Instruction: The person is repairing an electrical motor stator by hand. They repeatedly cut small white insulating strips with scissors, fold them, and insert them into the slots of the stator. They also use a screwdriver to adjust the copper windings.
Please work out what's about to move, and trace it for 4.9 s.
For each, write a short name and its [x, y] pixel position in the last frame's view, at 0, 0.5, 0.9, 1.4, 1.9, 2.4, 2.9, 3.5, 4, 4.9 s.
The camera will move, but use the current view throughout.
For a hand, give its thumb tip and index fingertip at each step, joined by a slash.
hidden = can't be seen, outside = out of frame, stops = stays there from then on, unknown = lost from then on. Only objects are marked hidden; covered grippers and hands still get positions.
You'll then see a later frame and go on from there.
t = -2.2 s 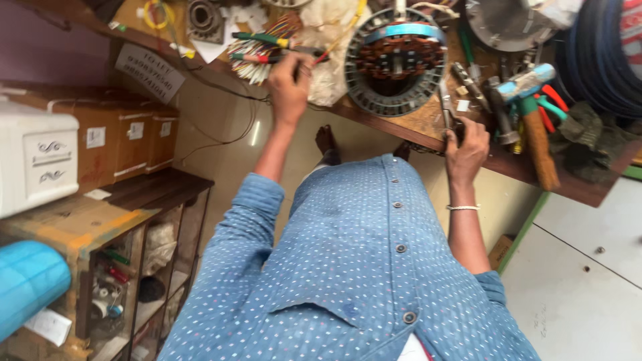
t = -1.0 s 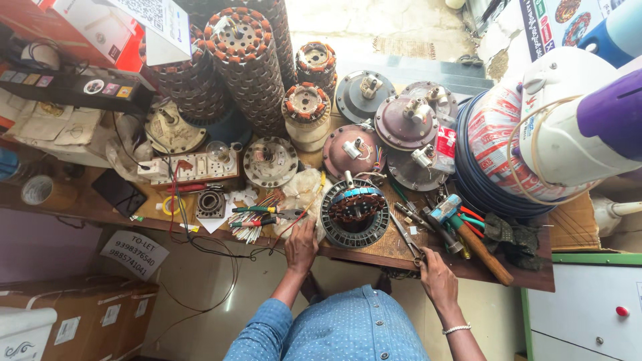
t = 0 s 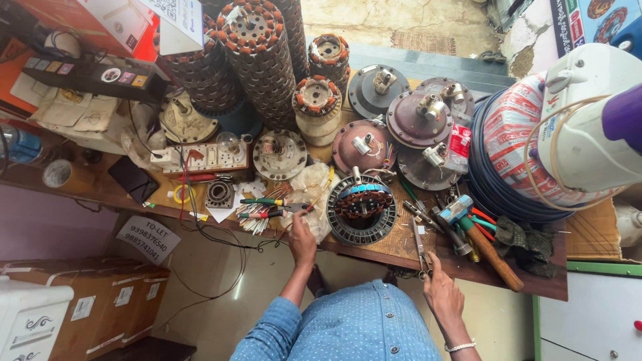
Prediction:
metal scissors: [420, 246] [431, 254] [402, 234] [382, 232] [384, 233] [398, 217] [383, 229] [401, 222] [402, 237] [407, 214]
small white insulating strip: hidden [313, 199] [364, 205] [367, 209] [366, 206] [366, 205] [372, 209] [364, 201] [356, 226] [381, 242]
left hand: [305, 216]/[303, 208] [314, 199]/[317, 196] [360, 204]/[362, 198] [363, 205]/[365, 200] [361, 202]/[363, 198] [364, 210]/[362, 195] [368, 205]/[369, 203] [359, 198]/[360, 194] [353, 228]/[350, 224] [375, 242]/[377, 240]
right hand: [424, 275]/[433, 248] [425, 270]/[426, 253] [395, 276]/[386, 258] [383, 283]/[369, 263] [385, 276]/[379, 267] [386, 269]/[378, 249] [383, 288]/[368, 264] [388, 265]/[384, 253] [410, 256]/[408, 247] [383, 245]/[387, 239]

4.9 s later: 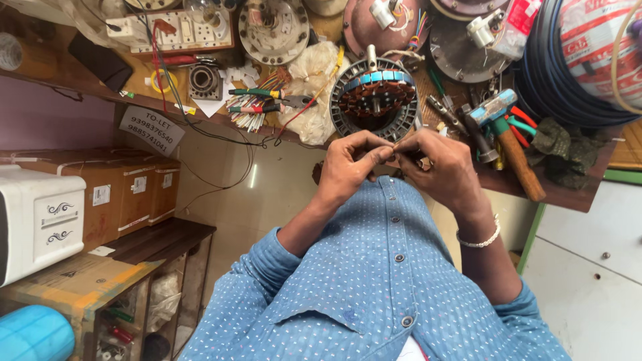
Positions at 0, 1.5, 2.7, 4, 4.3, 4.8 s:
blue-rimmed stator with copper windings: [377, 93] [377, 93] [377, 93] [391, 103] [389, 91] [378, 92]
small white insulating strip: [393, 151] [397, 140] [387, 140] [421, 108] [401, 85] [393, 89]
left hand: [386, 151]/[389, 147] [390, 142]/[393, 134] [382, 140]/[381, 136] [383, 123]/[384, 87] [385, 101]/[392, 57] [385, 104]/[393, 75]
right hand: [396, 155]/[402, 148] [400, 140]/[405, 133] [390, 139]/[388, 134] [424, 106]/[432, 99] [406, 84]/[409, 81] [399, 91]/[401, 86]

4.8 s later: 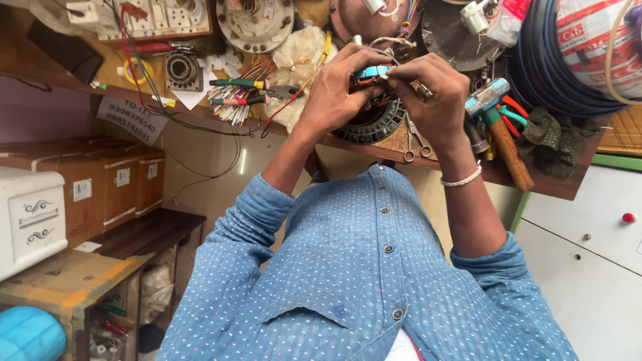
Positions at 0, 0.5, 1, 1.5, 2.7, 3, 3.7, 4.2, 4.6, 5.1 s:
metal scissors: [413, 133] [413, 133] [413, 133] [413, 133] [413, 133] [413, 133] [413, 133] [413, 133] [413, 133] [403, 145]
blue-rimmed stator with copper windings: [369, 80] [369, 78] [367, 82] [364, 77] [355, 110] [364, 114] [379, 108] [385, 81] [359, 83] [328, 96]
small white insulating strip: [385, 76] [377, 78] [380, 81] [379, 79] [382, 112] [381, 115] hidden hidden hidden hidden
left hand: [377, 92]/[386, 60] [378, 88]/[387, 59] [373, 87]/[386, 71] [376, 88]/[385, 66] [381, 118]/[368, 83] [384, 116]/[370, 91] [385, 116]/[370, 97] [376, 97]/[375, 69] [377, 78]/[369, 48] [310, 130]/[307, 106]
right hand: [392, 78]/[394, 73] [386, 80]/[386, 75] [387, 84]/[390, 80] [393, 86]/[383, 78] [387, 117]/[380, 85] [384, 118]/[382, 88] [382, 117]/[383, 93] [438, 115]/[442, 101] [413, 155]/[422, 148] [417, 164]/[422, 154]

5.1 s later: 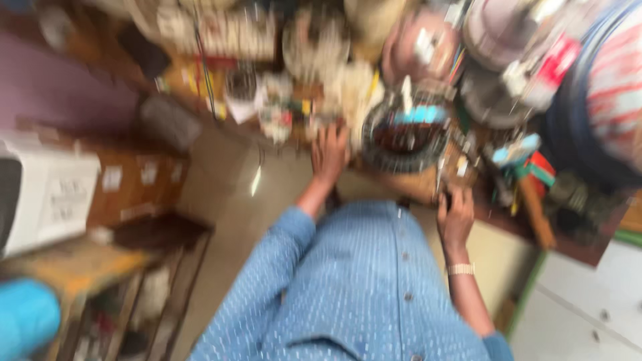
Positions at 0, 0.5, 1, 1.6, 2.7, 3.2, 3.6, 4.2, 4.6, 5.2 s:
metal scissors: [442, 175] [439, 192] [456, 173] [453, 180] [436, 166] [445, 162] [426, 172] [415, 173] [413, 171] [463, 156]
small white insulating strip: hidden hidden [343, 103] [422, 129] [393, 114] [405, 131] [413, 137] [410, 137] [411, 139] [398, 170]
left hand: [345, 144]/[346, 122] [341, 155]/[340, 143] [342, 104]/[344, 98] [416, 126]/[420, 120] [393, 119]/[388, 112] [396, 130]/[404, 121] [407, 131]/[413, 121] [406, 131]/[409, 122] [410, 130]/[413, 122] [392, 166]/[390, 163]
right hand: [443, 195]/[449, 186] [437, 226]/[448, 210] [444, 201]/[451, 183] [421, 228]/[406, 190] [410, 216]/[404, 183] [410, 208]/[408, 173] [404, 223]/[395, 186] [399, 233]/[390, 198] [398, 228]/[398, 213] [451, 180]/[464, 167]

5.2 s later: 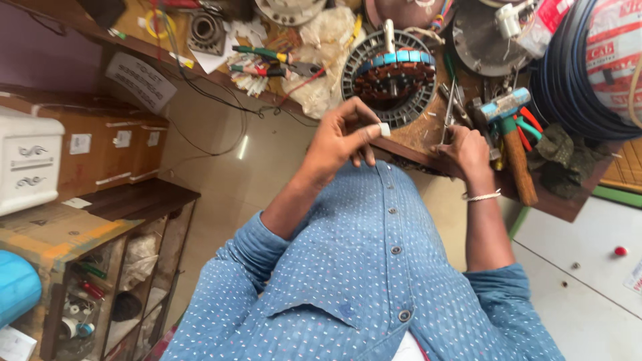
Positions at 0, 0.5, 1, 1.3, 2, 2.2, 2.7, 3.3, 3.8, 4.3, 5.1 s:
metal scissors: [447, 120] [443, 105] [443, 105] [443, 105] [443, 105] [443, 105] [443, 105] [443, 105] [443, 105] [443, 105] hidden
blue-rimmed stator with copper windings: [394, 72] [394, 72] [394, 72] [394, 72] [394, 72] [394, 72] [394, 72] [394, 72] [394, 72] [394, 72] [414, 64]
small white insulating strip: [384, 130] [407, 137] [414, 136] [417, 122] [413, 145] [410, 147] [406, 147] [402, 131] [409, 135] [415, 149] [431, 64]
left hand: [378, 127]/[376, 124] [400, 139]/[398, 137] [407, 135]/[410, 136] [413, 120]/[410, 124] [412, 153]/[411, 144] [407, 152]/[408, 142] [399, 143]/[395, 139] [399, 131]/[396, 129] [407, 136]/[408, 128] [411, 152]/[414, 141] [415, 74]/[422, 44]
right hand: [436, 147]/[448, 133] [407, 142]/[410, 130] [417, 143]/[425, 137] [421, 126]/[423, 114] [416, 141]/[421, 129] [415, 148]/[418, 138] [399, 155]/[411, 147] [407, 131]/[406, 126] [406, 141]/[414, 130] [421, 147]/[418, 145] [437, 67]/[444, 59]

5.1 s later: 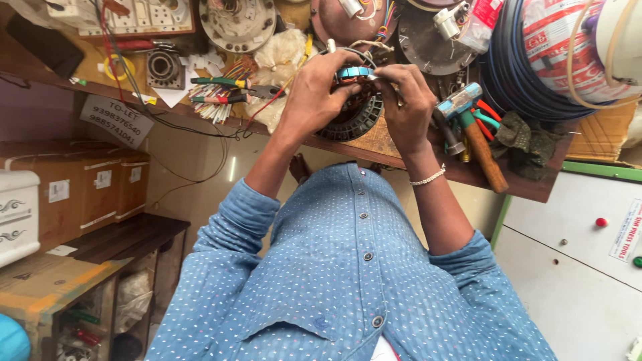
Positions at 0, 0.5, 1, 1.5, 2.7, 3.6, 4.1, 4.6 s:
small white insulating strip: [372, 77] [357, 80] [360, 80] [351, 82] [354, 87] stops
left hand: [360, 88]/[359, 59] [357, 93]/[359, 63] [361, 94]/[359, 66] [356, 95]/[356, 62] [349, 93]/[355, 73] [352, 90]/[355, 69] [350, 92]/[353, 68] [351, 97]/[353, 74]
right hand: [379, 80]/[382, 72] [366, 82]/[365, 76] [366, 81]/[369, 77] [360, 86]/[360, 82] [361, 86]/[359, 80] [361, 92]/[357, 83] [355, 92]/[356, 84] [360, 91]/[353, 83]

